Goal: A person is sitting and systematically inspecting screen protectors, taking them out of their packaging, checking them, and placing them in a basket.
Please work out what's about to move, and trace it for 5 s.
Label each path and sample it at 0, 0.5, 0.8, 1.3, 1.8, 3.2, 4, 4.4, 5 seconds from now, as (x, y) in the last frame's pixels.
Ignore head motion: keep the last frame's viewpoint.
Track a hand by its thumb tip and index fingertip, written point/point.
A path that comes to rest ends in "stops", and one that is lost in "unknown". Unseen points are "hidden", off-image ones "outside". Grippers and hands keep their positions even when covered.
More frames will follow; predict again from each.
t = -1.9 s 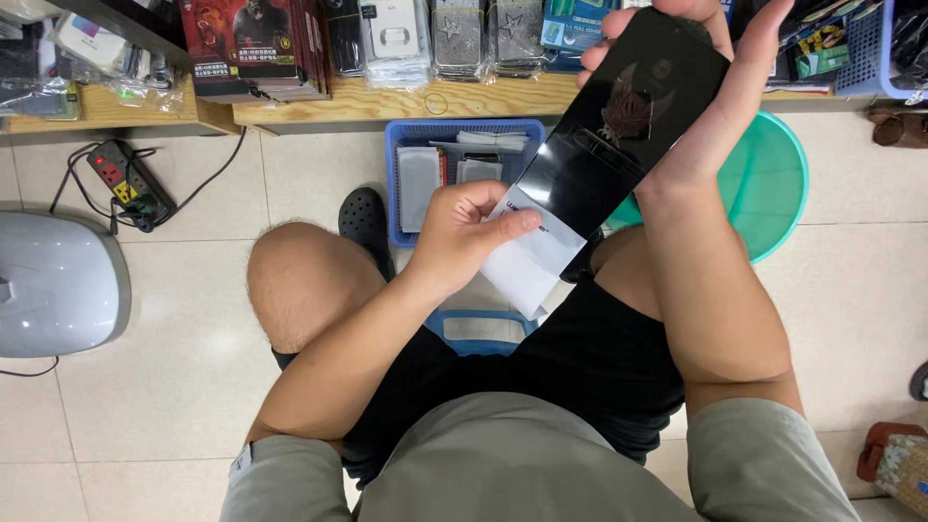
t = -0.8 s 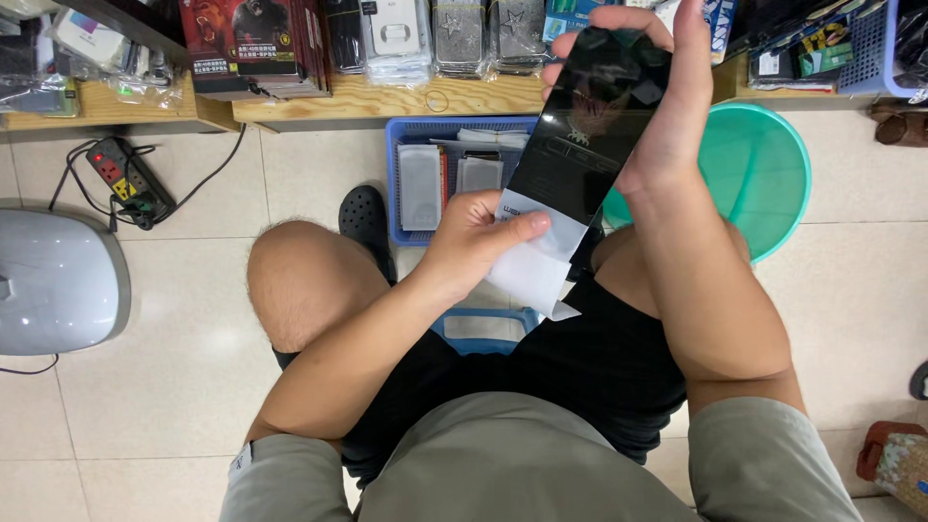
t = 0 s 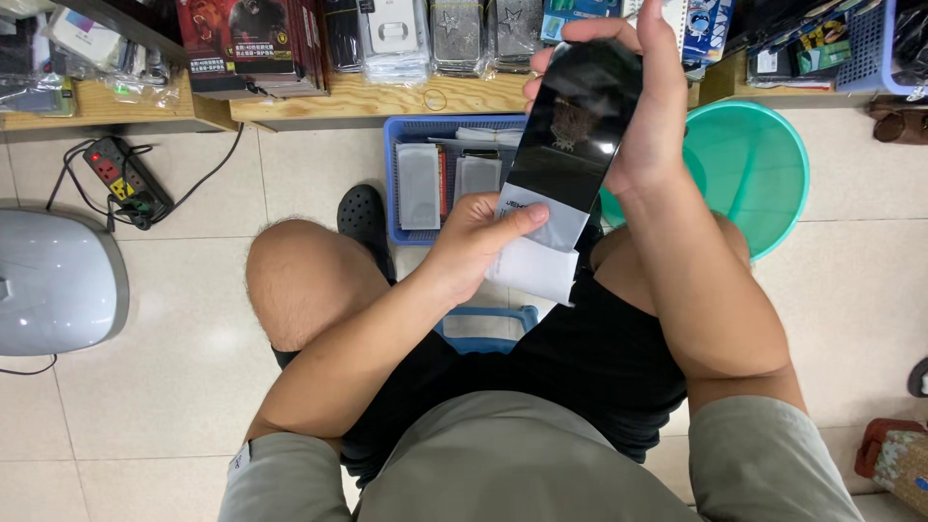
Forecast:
black glass screen protector: (574, 133) (560, 151) (533, 159) (533, 127) hidden hidden hidden hidden hidden
white paper sleeve: (536, 246) (538, 244) (529, 241) (516, 244) (488, 225) (490, 211) (478, 90) (501, 178) (472, 184)
left hand: (542, 212)/(545, 216) (547, 222)/(549, 214) (536, 207)/(534, 207) (514, 188)/(519, 196) (485, 165)/(488, 164) (451, 158)/(521, 158) (357, 98)/(341, 70) (349, 110)/(350, 92) (333, 120)/(340, 111)
right hand: (657, 4)/(571, 36) (638, 24)/(545, 54) (574, 60)/(501, 94) (589, 50)/(515, 76) (551, 111)/(481, 129) (523, 136)/(513, 119) (508, 119)/(504, 112) (536, 206)/(530, 200) (455, 213)/(462, 190)

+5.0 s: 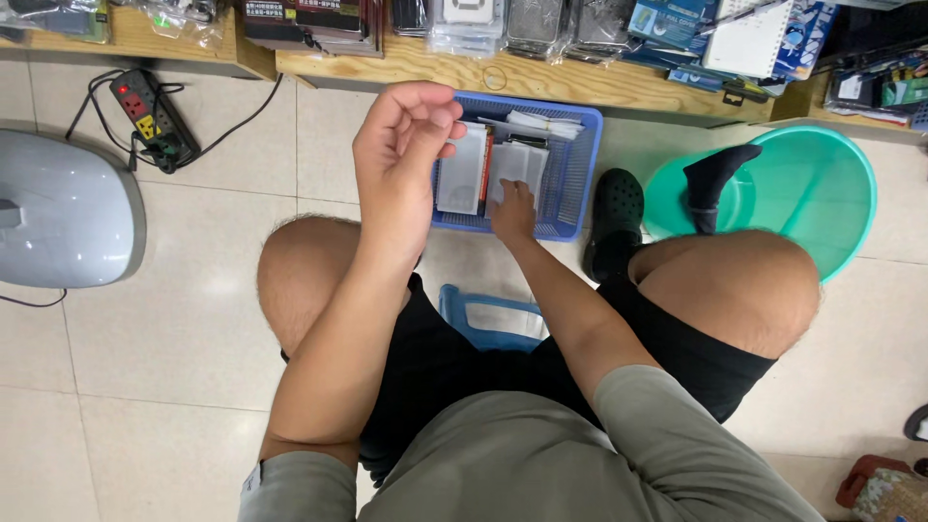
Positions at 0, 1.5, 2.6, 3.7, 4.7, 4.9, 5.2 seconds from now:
white paper sleeve: (518, 174) (538, 199) stops
white paper sleeve: (461, 170) (493, 167) (571, 225) (597, 280) (735, 444) (742, 461) (728, 439)
black glass screen protector: hidden hidden hidden (560, 64) (737, 255) (778, 233) (868, 183)
left hand: (441, 111)/(447, 101) (447, 102)/(455, 96) (458, 118)/(612, 113) (472, 189)/(625, 194) (586, 257)/(691, 345) (598, 272)/(688, 371) (626, 337)/(683, 363)
right hand: (496, 202)/(505, 178) (511, 181)/(513, 182) (561, 245)/(548, 238) (560, 263)/(544, 242) (816, 328)/(723, 172) outside/(858, 100) outside

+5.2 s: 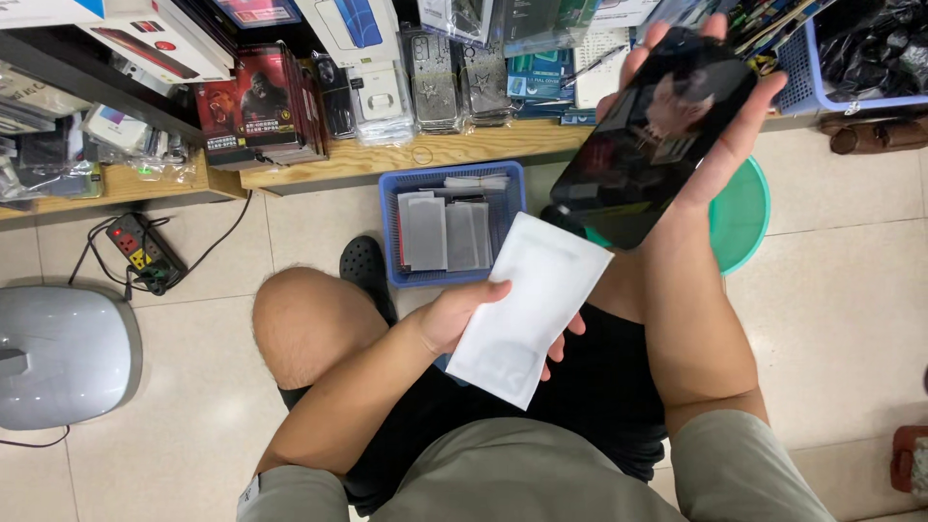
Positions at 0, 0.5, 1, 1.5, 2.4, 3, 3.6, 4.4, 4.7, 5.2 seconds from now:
white paper sleeve: (528, 309) (490, 295) (469, 259) (462, 244) (421, 227) (472, 247) (468, 243) (392, 202) (445, 223) (418, 210)
black glass screen protector: (652, 139) (509, 250) (476, 250) (469, 238) (435, 220) (493, 242) (485, 241) (403, 196) (454, 217) (425, 207)
left hand: (506, 292)/(577, 314) (454, 224)/(552, 245) (423, 212)/(525, 232) (423, 219)/(504, 200) (374, 201)/(466, 182) (467, 234)/(503, 199) (457, 220)/(500, 200) (345, 177)/(430, 150) (399, 196)/(474, 192) (375, 184)/(446, 168)
right hand: (778, 86)/(720, 24) (576, 175)/(516, 150) (573, 172)/(516, 121) (519, 247)/(498, 159) (497, 316)/(488, 250) (495, 275)/(491, 186) (488, 275)/(475, 187) (445, 354)/(403, 297) (487, 264)/(479, 176) (442, 321)/(417, 250)

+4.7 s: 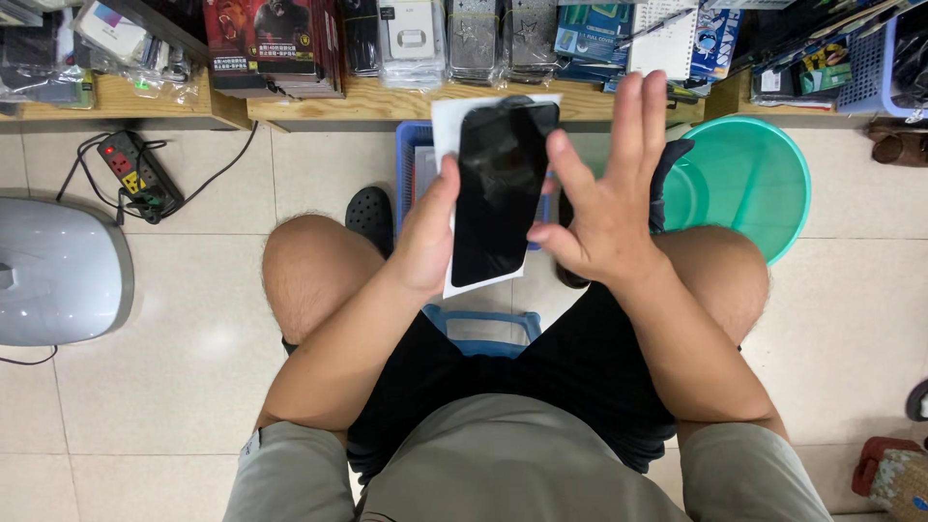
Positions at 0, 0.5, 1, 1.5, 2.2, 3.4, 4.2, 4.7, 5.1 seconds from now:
white paper sleeve: (490, 196) (463, 178) (423, 155) (417, 154) (495, 202) (506, 208) (500, 204) (475, 189) (427, 160)
black glass screen protector: (500, 190) (472, 175) (434, 152) (420, 144) (508, 202) (524, 215) (514, 201) (485, 186) (438, 157)
left hand: (444, 158)/(525, 163) (419, 141)/(500, 132) (371, 117)/(464, 96) (356, 108)/(460, 88) (471, 159)/(549, 163) (500, 183)/(528, 157) (470, 171)/(544, 163) (436, 150)/(502, 133) (375, 120)/(473, 105)
right hand: (534, 249)/(544, 148) (471, 301)/(455, 222) (445, 331)/(420, 267) (493, 313)/(462, 247) (563, 219)/(563, 118) (500, 270)/(497, 173) (550, 213)/(577, 98) (468, 307)/(447, 224) (464, 327)/(428, 268)

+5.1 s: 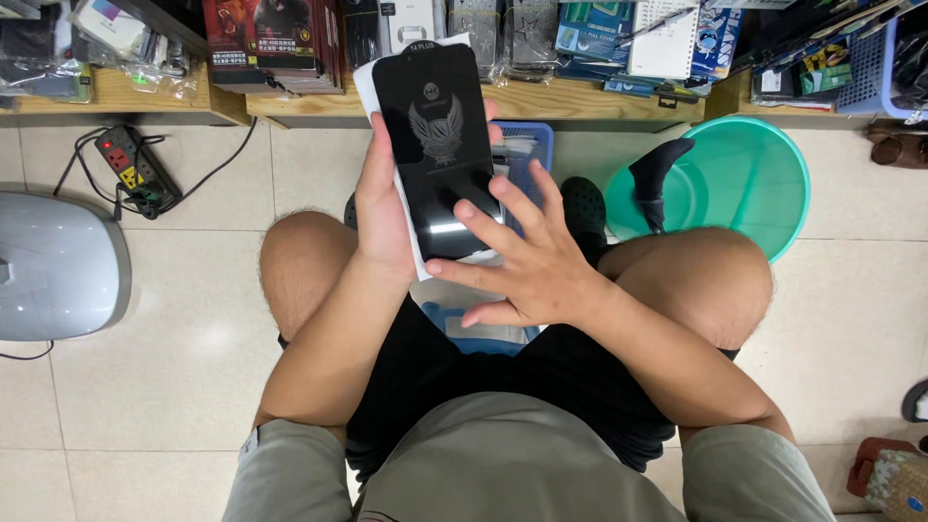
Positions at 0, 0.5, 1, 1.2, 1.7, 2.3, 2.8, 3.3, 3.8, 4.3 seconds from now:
white paper sleeve: (428, 157) (414, 156) (495, 149) (519, 161) (527, 163) (456, 161) (467, 165) (473, 169) stops
black glass screen protector: (439, 154) (418, 143) (508, 164) (530, 166) (546, 164) (603, 198) (601, 227) (585, 197) (575, 195) (588, 200)
left hand: (377, 116)/(475, 102) (350, 107)/(463, 89) (482, 162)/(500, 115) (525, 187)/(531, 133) (536, 196)/(535, 131) (442, 146)/(456, 113) (454, 152)/(468, 118) (464, 154)/(477, 118) (465, 156)/(483, 117) (472, 157)/(482, 117)
right hand: (464, 325)/(429, 265) (514, 304)/(471, 239) (509, 229)/(566, 112) (520, 194)/(570, 95) (541, 185)/(543, 101) (690, 122)/(608, 81) (682, 158)/(610, 137) (657, 119)/(581, 89) (638, 111)/(567, 90) (671, 134)/(590, 99)

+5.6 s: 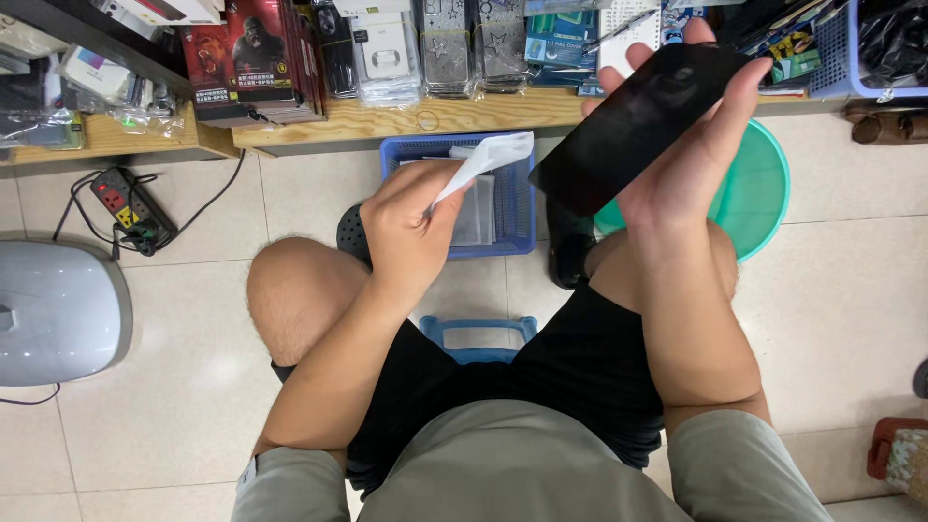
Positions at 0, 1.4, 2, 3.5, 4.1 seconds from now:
white paper sleeve: (478, 165) (493, 179) (516, 196) (446, 161) (488, 195)
black glass screen protector: (638, 129) (630, 130) (592, 142) hidden hidden
left hand: (461, 176)/(468, 167) (478, 182)/(491, 180) (519, 212)/(518, 186) (410, 132)/(420, 156) (343, 151)/(340, 130)
right hand: (758, 75)/(682, 27) (721, 102)/(717, 64) (626, 113)/(662, 73) (473, 189)/(464, 175) (503, 204)/(502, 199)

